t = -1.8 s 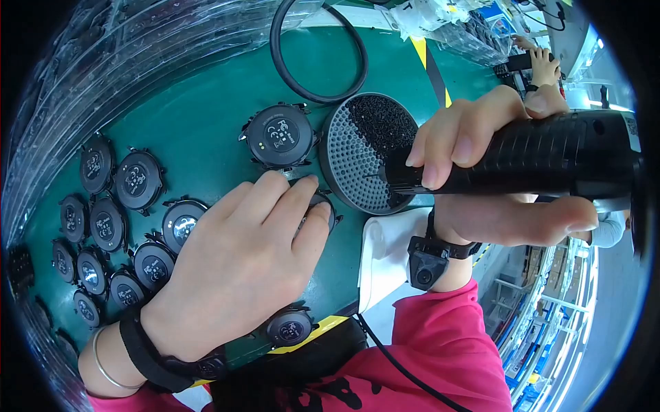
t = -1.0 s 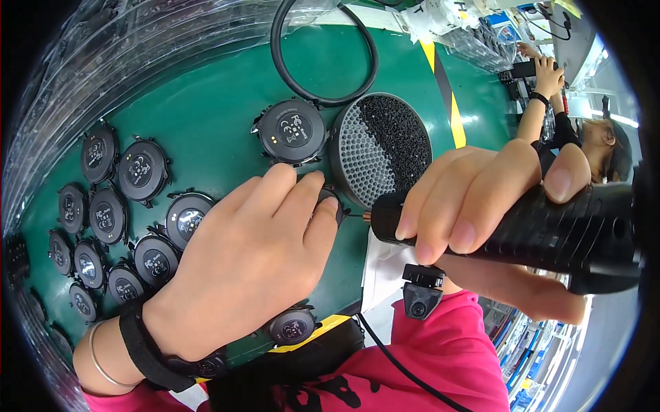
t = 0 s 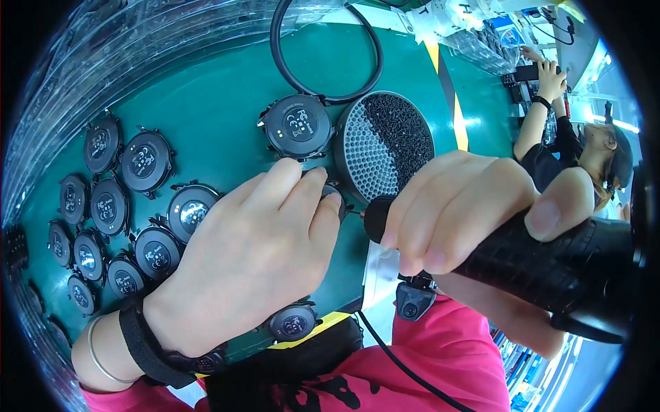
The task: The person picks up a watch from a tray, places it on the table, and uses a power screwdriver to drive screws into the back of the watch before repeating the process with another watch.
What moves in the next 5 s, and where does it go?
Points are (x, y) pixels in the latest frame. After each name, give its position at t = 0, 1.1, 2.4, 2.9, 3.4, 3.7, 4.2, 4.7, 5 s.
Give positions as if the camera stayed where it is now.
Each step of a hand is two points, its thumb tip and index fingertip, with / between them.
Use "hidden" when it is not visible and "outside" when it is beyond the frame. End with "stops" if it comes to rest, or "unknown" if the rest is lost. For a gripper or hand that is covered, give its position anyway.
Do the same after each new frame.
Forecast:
black power screwdriver: (505, 255) (538, 172) (525, 184) (522, 186) (544, 108) (632, 178) (570, 172) (569, 181) (598, 171)
round perforated screw dish: (385, 148) (385, 148) (385, 148) (385, 148) (385, 148) (385, 148) (374, 135) (376, 139) (384, 140)
white cloth: (383, 270) (383, 270) (383, 270) (383, 270) (409, 239) (403, 224) (435, 225) (370, 266) (370, 266)
left hand: (297, 246)/(328, 200) (263, 171)/(296, 135) unknown
right hand: (544, 361)/(568, 169) (543, 255)/(472, 121) (526, 259)/(473, 143) (513, 268)/(469, 148) (574, 144)/(487, 61) unknown

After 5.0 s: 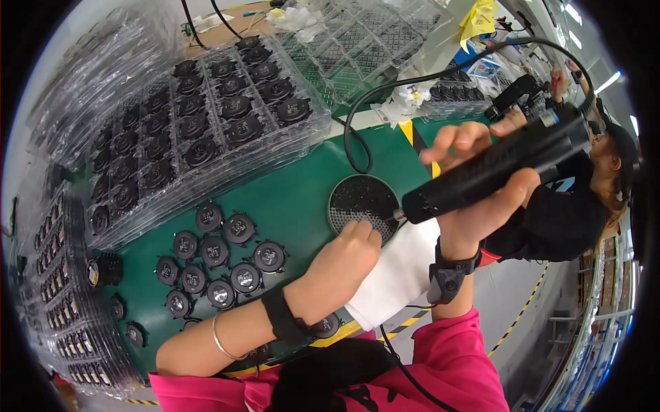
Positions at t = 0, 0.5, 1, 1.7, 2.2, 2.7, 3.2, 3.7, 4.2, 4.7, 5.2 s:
black power screwdriver: (495, 168) (436, 161) (414, 176) (388, 192) (390, 197) (388, 203) (401, 208) (376, 214) (390, 215) stops
round black watch case: (269, 256) (277, 257) (314, 242) stops
left hand: (353, 258)/(363, 246) (270, 306)/(279, 265) (310, 276)/(324, 244) (316, 277)/(333, 252) stops
right hand: (548, 177)/(495, 119) (458, 184)/(410, 126) (452, 253)/(396, 149) (453, 256)/(387, 142) (457, 266)/(393, 141) (448, 277)/(392, 147) (473, 278)/(416, 152) (433, 275)/(383, 147) (468, 253)/(398, 155) (466, 250)/(394, 155) (461, 257)/(399, 155)

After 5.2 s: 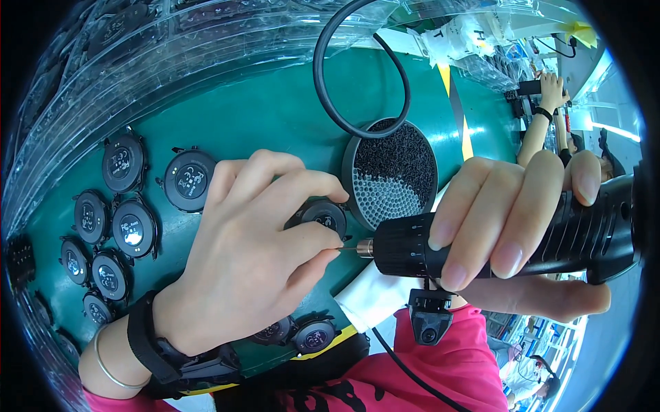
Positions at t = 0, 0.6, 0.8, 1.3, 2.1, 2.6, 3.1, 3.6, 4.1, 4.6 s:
black power screwdriver: (505, 237) (506, 226) (503, 225) (501, 229) (504, 236) (499, 233) (511, 194) (506, 198) (502, 201) (501, 203)
left hand: (310, 259)/(323, 242) (307, 257)/(345, 183) (309, 256)/(345, 183) (308, 256)/(342, 186) (315, 256)/(340, 199) (317, 262)/(340, 217) (308, 272)/(332, 229) stops
right hand: (587, 340)/(586, 156) (548, 376)/(601, 169) (560, 373)/(594, 150) (568, 365)/(601, 153) unknown

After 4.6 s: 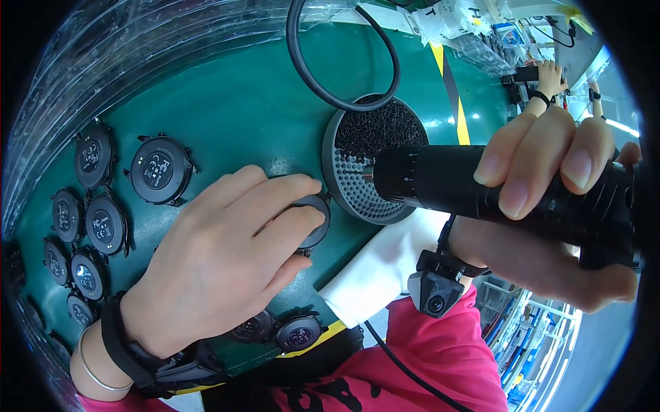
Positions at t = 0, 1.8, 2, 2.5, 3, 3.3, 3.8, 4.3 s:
black power screwdriver: (505, 188) (501, 235) (501, 236) (503, 216) (503, 218) (502, 217) (498, 213) (510, 192)

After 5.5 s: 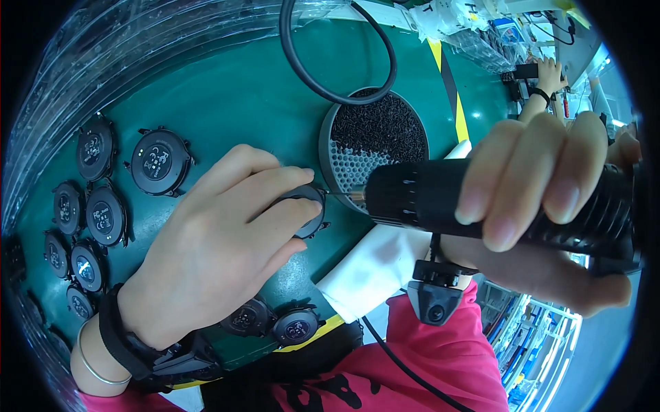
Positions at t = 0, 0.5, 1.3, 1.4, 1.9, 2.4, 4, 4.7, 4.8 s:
black power screwdriver: (500, 202) (489, 210) (514, 183) (525, 169) (512, 170) (514, 211) (483, 243) (527, 167) (522, 157)
round black watch case: (299, 210) (302, 208) (302, 206) (300, 204) (295, 205) (300, 196) (304, 195) (286, 148) (273, 139)
left hand: (285, 254)/(309, 214) (289, 252)/(312, 214) (291, 249)/(311, 211) (289, 247)/(310, 206) (276, 240)/(312, 193) (285, 238)/(308, 189) (290, 238)/(309, 188) (268, 220)/(303, 159) (252, 238)/(293, 180)

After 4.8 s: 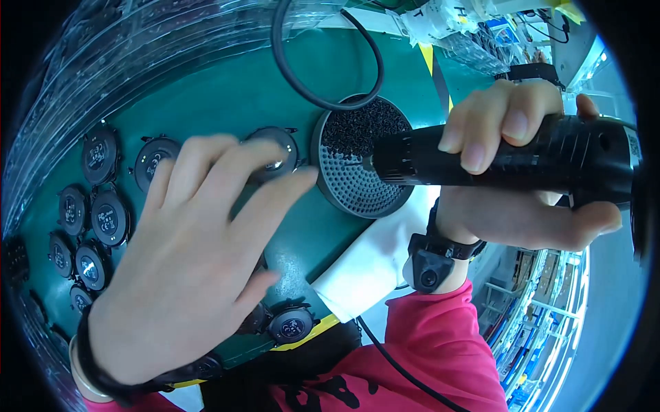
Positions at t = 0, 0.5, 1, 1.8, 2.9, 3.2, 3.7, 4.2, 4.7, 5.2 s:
black power screwdriver: (505, 157) (498, 161) (493, 164) (480, 211) (481, 217) (480, 217) (473, 209) (478, 204) (483, 198) (463, 245)
round black watch case: hidden (282, 225) (295, 222) (295, 221) (296, 222) (294, 222) (292, 222) stops
left hand: (249, 239)/(286, 184) (258, 263)/(293, 233) (273, 259)/(317, 225) (280, 258)/(310, 227) (286, 260)/(308, 228) unknown
right hand: (605, 271)/(608, 90) (599, 291)/(607, 94) (600, 300)/(615, 112) (589, 326)/(620, 141) (591, 324)/(621, 144) (588, 325)/(615, 123) (580, 331)/(600, 94) unknown

